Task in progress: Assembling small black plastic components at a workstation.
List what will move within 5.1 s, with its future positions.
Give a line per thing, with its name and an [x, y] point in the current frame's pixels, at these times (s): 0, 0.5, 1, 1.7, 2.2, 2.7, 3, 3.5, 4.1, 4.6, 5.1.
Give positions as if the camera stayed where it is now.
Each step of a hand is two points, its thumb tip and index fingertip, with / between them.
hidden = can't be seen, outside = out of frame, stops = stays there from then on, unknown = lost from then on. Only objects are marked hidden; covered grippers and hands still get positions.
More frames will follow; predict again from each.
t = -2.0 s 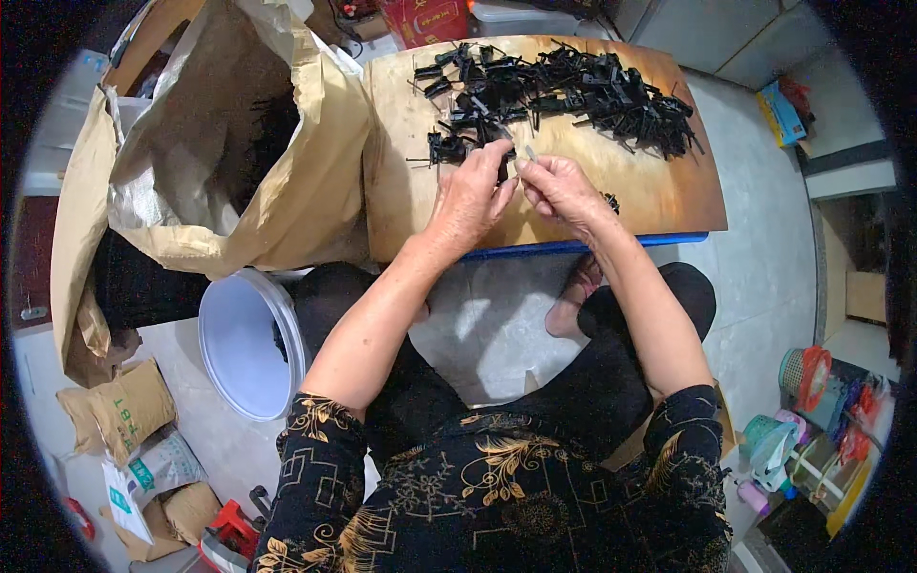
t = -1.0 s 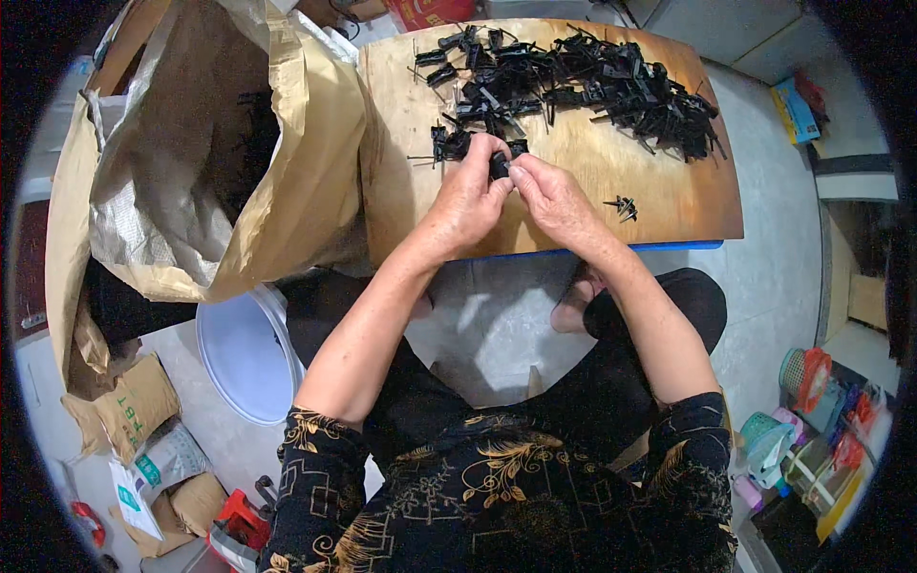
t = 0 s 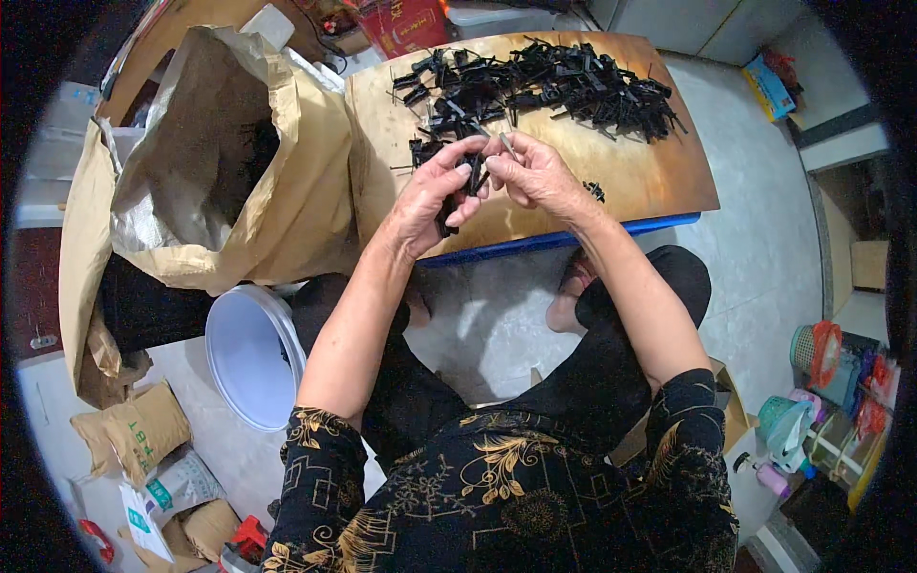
small metal trimming blade: [507, 145] [501, 153] [478, 155] [487, 133] [492, 120] hidden hidden hidden hidden hidden [492, 149]
black plastic clip part: [470, 175] [477, 171] [468, 155] [446, 149] [434, 191] [459, 200] [448, 203] [440, 221] hidden hidden [435, 218]
black plastic clip part: hidden hidden hidden hidden [482, 132] [500, 124] [476, 147] [456, 157] [457, 178] [449, 172] [453, 154]
left hand: [472, 165]/[488, 146] [487, 187]/[493, 159] [475, 167]/[476, 144] [454, 161]/[450, 134] [430, 140]/[436, 146] [468, 145]/[482, 150] [455, 142]/[487, 140] [471, 161]/[460, 144] [473, 191]/[466, 172] [462, 183]/[451, 158] [455, 161]/[456, 139]
right hand: [494, 157]/[485, 155] [485, 162]/[481, 168] [483, 156]/[470, 156] [456, 153]/[450, 157] [484, 129]/[490, 137] [519, 141]/[521, 139] [498, 163]/[495, 164] [483, 165]/[478, 164] [474, 178]/[479, 192] [461, 172]/[465, 179] [484, 157]/[475, 161]

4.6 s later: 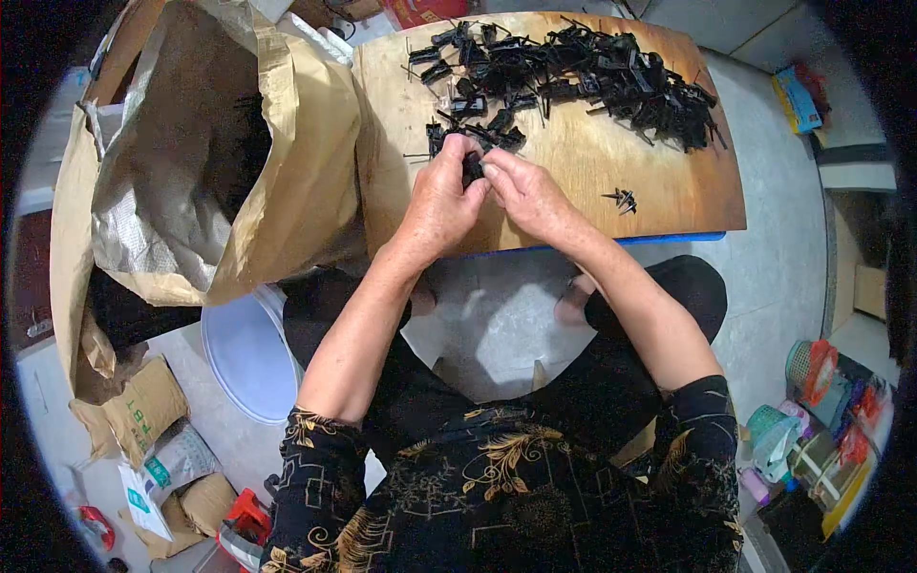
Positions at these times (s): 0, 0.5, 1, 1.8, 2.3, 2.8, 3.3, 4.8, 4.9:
small metal trimming blade: hidden [524, 148] [524, 161] [511, 152] [517, 147] [521, 142] [525, 138] [506, 150] [506, 152]
black plastic clip part: hidden [454, 221] [467, 252] hidden hidden hidden [238, 326] hidden hidden
black plastic clip part: [471, 168] [479, 150] [499, 199] [494, 150] [495, 146] [483, 151] [238, 311] hidden hidden
left hand: [485, 180]/[475, 152] [482, 159]/[484, 132] [503, 187]/[509, 174] [499, 164]/[498, 140] [497, 162]/[500, 136] [485, 168]/[489, 141] [245, 323]/[230, 301] [507, 170]/[497, 144] [507, 171]/[497, 145]
right hand: [486, 169]/[488, 175] [515, 157]/[503, 158] [518, 184]/[503, 179] [522, 152]/[499, 157] [507, 152]/[492, 145] [490, 153]/[479, 144] [511, 151]/[528, 142] [515, 160]/[510, 165] [514, 160]/[510, 166]

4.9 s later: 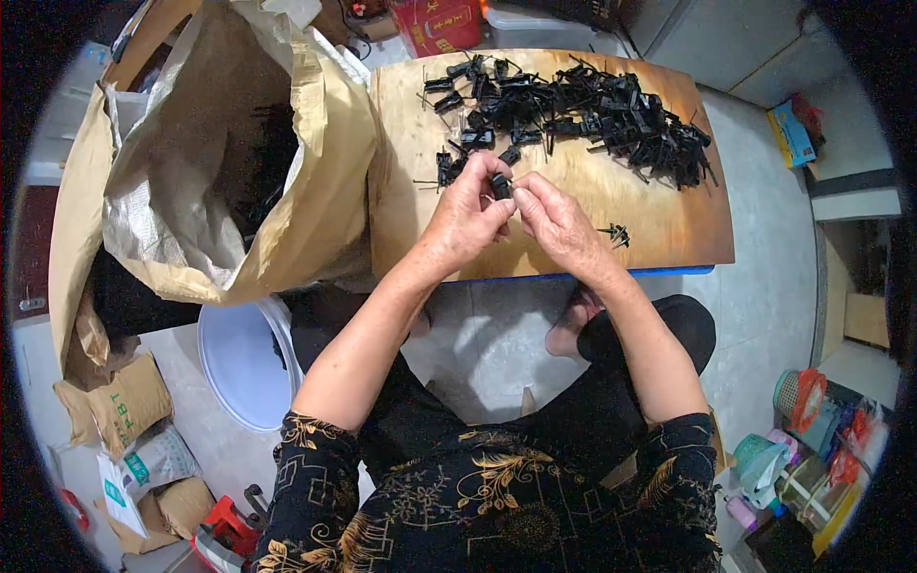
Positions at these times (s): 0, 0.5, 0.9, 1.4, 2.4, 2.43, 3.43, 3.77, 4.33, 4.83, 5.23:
small metal trimming blade: [513, 185] [522, 183] [530, 181] [540, 179] [504, 186] [503, 186] hidden hidden hidden [507, 188] [495, 189]
black plastic clip part: [500, 186] [494, 183] [493, 180] [504, 205] [498, 184] [497, 184] [455, 207] [481, 215] [479, 232] [471, 229] [465, 227]
black plastic clip part: [512, 155] [512, 155] [512, 155] [512, 155] [512, 155] [512, 155] [517, 158] [500, 166] [502, 173] [500, 189] [489, 192]
left hand: [513, 203]/[506, 178] [503, 201]/[495, 174] [498, 183]/[493, 162] [501, 196]/[516, 173] [500, 198]/[508, 170] [499, 199]/[507, 170] [454, 164]/[460, 174] [487, 156]/[502, 170] [511, 186]/[507, 158] [507, 202]/[511, 176] [487, 200]/[496, 175]
right hand: [520, 193]/[516, 198] [508, 189]/[507, 193] [521, 187]/[514, 188] [525, 195]/[516, 186] [512, 186]/[496, 184] [510, 186]/[494, 183] [529, 170]/[537, 168] [524, 188]/[518, 181] [534, 193]/[525, 178] [512, 192]/[501, 175] [495, 192]/[484, 183]

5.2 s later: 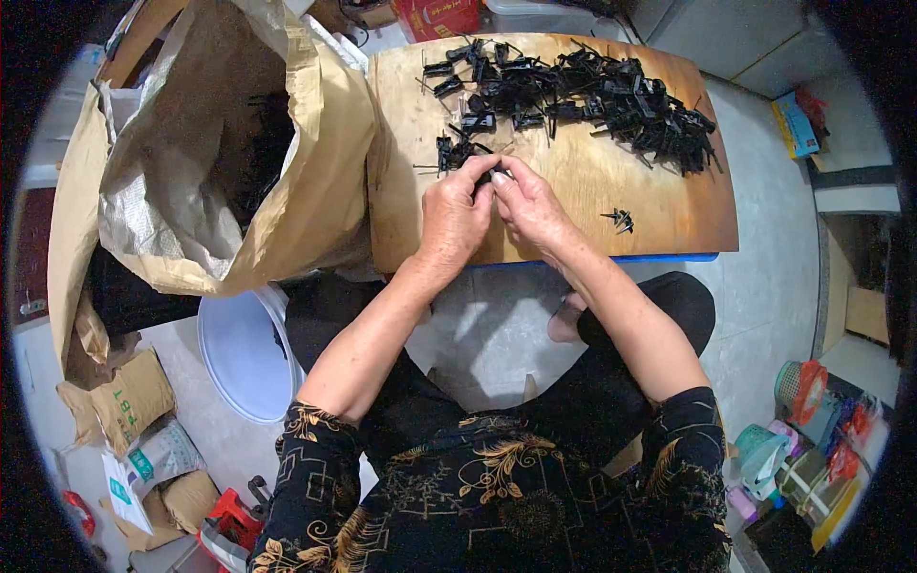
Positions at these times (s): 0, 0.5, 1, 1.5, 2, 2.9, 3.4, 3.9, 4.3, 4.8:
small metal trimming blade: [496, 173] [530, 167] [545, 167] [514, 171] hidden hidden hidden hidden hidden hidden
black plastic clip part: [466, 212] [458, 209] [472, 237] hidden hidden [441, 206] [454, 225] [462, 234] [465, 239] [465, 241]
black plastic clip part: [490, 176] [488, 164] [515, 192] [498, 183] [473, 178] [445, 188] [458, 209] [471, 217] [476, 223] hidden
black plastic clip part: hidden hidden hidden hidden hidden [498, 169] [512, 150] [516, 186] [515, 190] [504, 165]
left hand: [488, 184]/[496, 159] [475, 159]/[476, 142] [515, 190]/[519, 169] [511, 201]/[510, 171] [487, 195]/[481, 171] [448, 141]/[449, 157] [477, 163]/[480, 164] [496, 167]/[514, 175] [506, 178]/[521, 176] [507, 181]/[502, 162]
right hand: [496, 176]/[484, 168] [513, 181]/[509, 177] [526, 181]/[526, 184] [512, 178]/[510, 197] [487, 185]/[486, 194] [519, 169]/[530, 162] [523, 169]/[532, 156] [542, 188]/[532, 165] [539, 189]/[524, 168] [524, 172]/[507, 160]

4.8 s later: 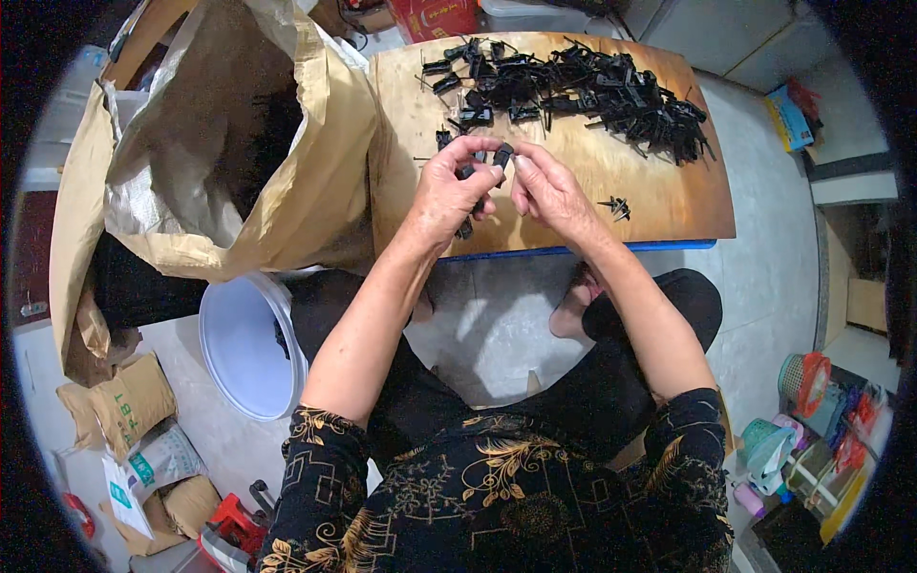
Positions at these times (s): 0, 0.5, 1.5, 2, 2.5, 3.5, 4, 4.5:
small metal trimming blade: hidden [513, 162] [504, 159] [493, 162] [509, 158] [484, 152] [536, 140] [539, 158]
black plastic clip part: [502, 155] [505, 156] [498, 155] [484, 164] [500, 154] [477, 150] [482, 149] [509, 175]
left hand: [505, 168]/[500, 151] [512, 171]/[506, 154] [504, 170]/[498, 149] [491, 173]/[489, 153] [510, 166]/[505, 145] [486, 162]/[483, 140] [474, 153]/[474, 129] [523, 197]/[519, 161]
right hand: [522, 160]/[505, 150] [520, 158]/[502, 151] [509, 160]/[494, 149] [492, 161]/[483, 149] [513, 161]/[503, 145] [489, 153]/[474, 143] [522, 150]/[513, 151] [525, 173]/[524, 182]

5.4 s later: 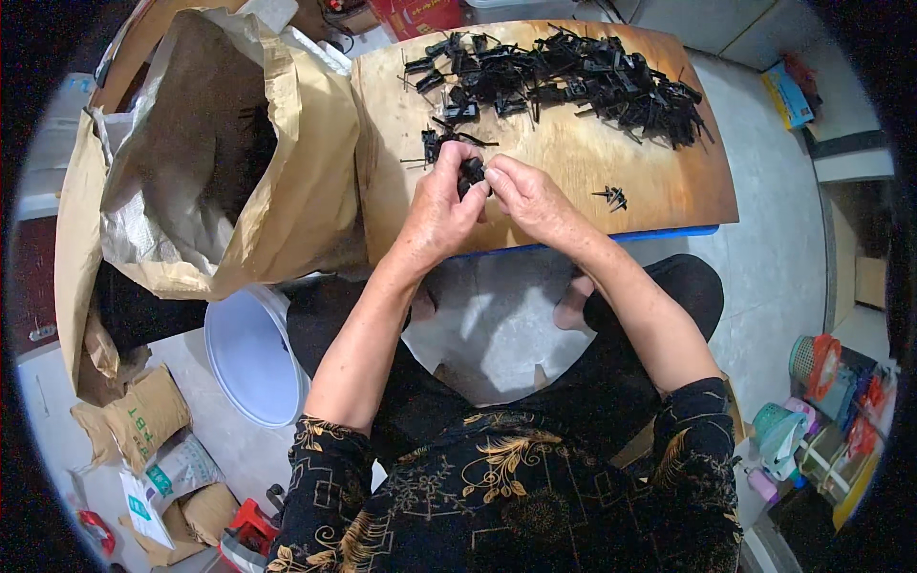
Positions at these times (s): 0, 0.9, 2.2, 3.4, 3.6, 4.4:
small metal trimming blade: [484, 170] [500, 145] [539, 108] [503, 135] hidden hidden
bunch of black plastic parts: [443, 63] [443, 63] [466, 69] [442, 115] [458, 123] [458, 123]
black plastic clip part: hidden hidden hidden hidden [451, 153] [490, 250]
left hand: [483, 185]/[474, 161] [243, 348]/[220, 332] [471, 45]/[446, 26] [398, 118]/[392, 105] [437, 152]/[428, 129] [512, 273]/[500, 221]
right hand: [486, 176]/[490, 189] [503, 145]/[497, 163] [530, 115]/[520, 128] [497, 136]/[496, 142] [497, 126]/[492, 119] [502, 262]/[500, 254]

